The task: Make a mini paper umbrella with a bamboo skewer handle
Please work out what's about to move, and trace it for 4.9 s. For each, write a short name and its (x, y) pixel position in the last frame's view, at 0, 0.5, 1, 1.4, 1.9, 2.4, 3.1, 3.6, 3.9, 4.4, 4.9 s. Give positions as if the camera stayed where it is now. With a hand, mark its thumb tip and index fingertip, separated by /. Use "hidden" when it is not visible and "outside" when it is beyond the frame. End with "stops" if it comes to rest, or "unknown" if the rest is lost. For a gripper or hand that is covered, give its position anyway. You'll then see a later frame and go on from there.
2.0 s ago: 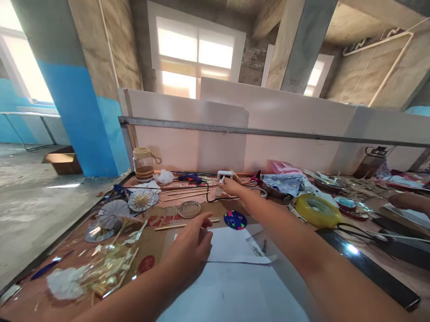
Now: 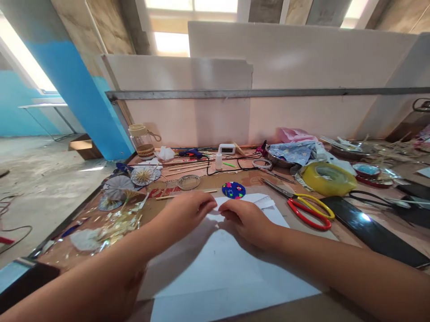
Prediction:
bamboo skewer: (184, 194) (186, 195) (192, 189) (194, 212) (192, 216) (190, 217) (191, 214) (193, 211) (193, 208) stops
white paper strip: (239, 208) (247, 200) (248, 199) (248, 203) (250, 213) (253, 218) (253, 220) stops
left hand: (213, 202)/(212, 207) (210, 193)/(210, 195) (212, 188)/(214, 189) (218, 205)/(223, 201) (216, 217)/(224, 216) (216, 213)/(222, 218) (220, 216)/(226, 210) (218, 214)/(224, 213) (219, 211)/(224, 213) (216, 210)/(220, 213) (215, 214)/(220, 215)
right hand: (223, 218)/(218, 216) (229, 198)/(225, 202) (230, 196)/(230, 205) (226, 200)/(227, 205) (225, 211)/(224, 215) (225, 210)/(226, 215) (226, 210)/(223, 213) (225, 211)/(224, 212) (226, 212)/(227, 209) (227, 211)/(229, 211) (226, 214)/(225, 212)

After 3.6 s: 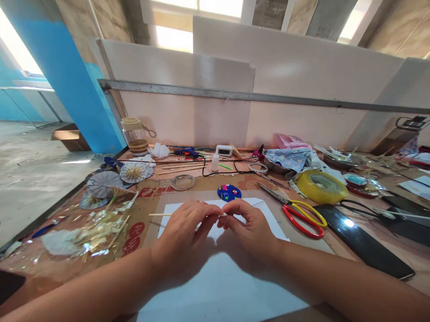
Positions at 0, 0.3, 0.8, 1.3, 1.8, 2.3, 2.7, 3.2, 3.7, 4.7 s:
bamboo skewer: (187, 216) (187, 213) (191, 212) (190, 213) (189, 217) (190, 218) (191, 215) (193, 213) (196, 214) (195, 219)
right hand: (221, 216)/(220, 217) (223, 218)/(224, 215) (224, 217)/(226, 217) (222, 220)/(222, 218) (222, 220)/(224, 220) (225, 220)/(223, 213) (224, 218)/(225, 219) (226, 221)/(223, 220) (229, 221)/(225, 226) (224, 222)/(225, 224)

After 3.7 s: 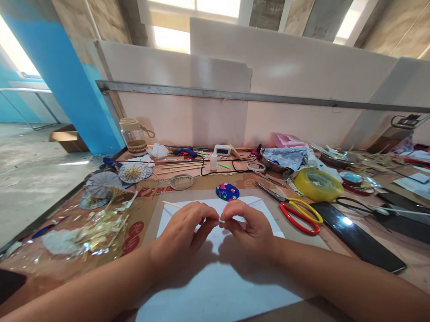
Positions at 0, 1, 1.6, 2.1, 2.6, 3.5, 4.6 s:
right hand: (226, 219)/(222, 224) (221, 220)/(222, 222) (226, 216)/(222, 219) (224, 220)/(219, 215) (223, 222)/(219, 221) (224, 218)/(219, 219) (224, 218)/(223, 221)

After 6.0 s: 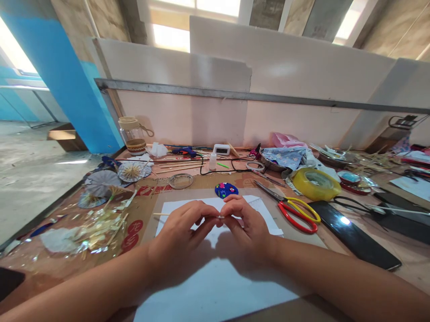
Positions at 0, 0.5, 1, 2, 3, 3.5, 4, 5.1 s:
bamboo skewer: (189, 216) (189, 215) (191, 212) (191, 213) (193, 213) (191, 213) (185, 218) (195, 207)
white paper strip: (239, 221) (238, 220) (236, 221) (235, 220) (234, 221) (218, 213) (221, 208) (224, 195)
left hand: (214, 218)/(217, 219) (214, 217)/(218, 219) (213, 218)/(216, 221) (212, 217)/(218, 220) (211, 217)/(218, 221) (213, 216)/(217, 218) (212, 213)/(219, 215) (223, 197)/(222, 208)
right hand: (225, 217)/(222, 219) (226, 216)/(223, 219) (225, 217)/(222, 220) (225, 217)/(224, 222) (222, 219)/(223, 223) (222, 215)/(222, 216) (218, 208)/(221, 208) (223, 194)/(221, 194)

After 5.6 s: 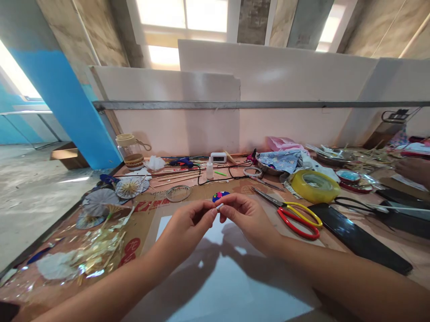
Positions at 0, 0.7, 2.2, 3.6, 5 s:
left hand: (219, 211)/(220, 221) (220, 212)/(219, 220) (216, 217)/(222, 217) (219, 215)/(223, 220) (219, 216)/(217, 212)
right hand: (218, 207)/(216, 207) (219, 209)/(221, 209) (220, 214)/(225, 214) (221, 212)/(221, 211) (220, 212)/(220, 211)

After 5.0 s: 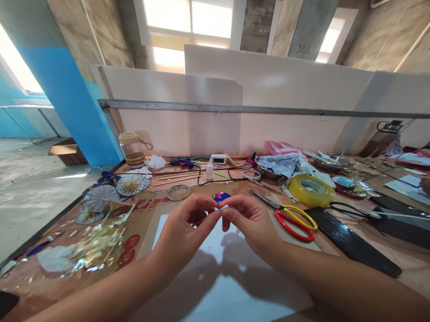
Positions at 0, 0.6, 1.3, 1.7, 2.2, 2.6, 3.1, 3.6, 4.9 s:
left hand: (220, 214)/(217, 210) (218, 216)/(226, 215) (224, 213)/(227, 217) (219, 211)/(225, 219) (220, 214)/(224, 223) (220, 213)/(223, 227) (221, 213)/(221, 217) (219, 211)/(221, 226) (220, 216)/(222, 220)

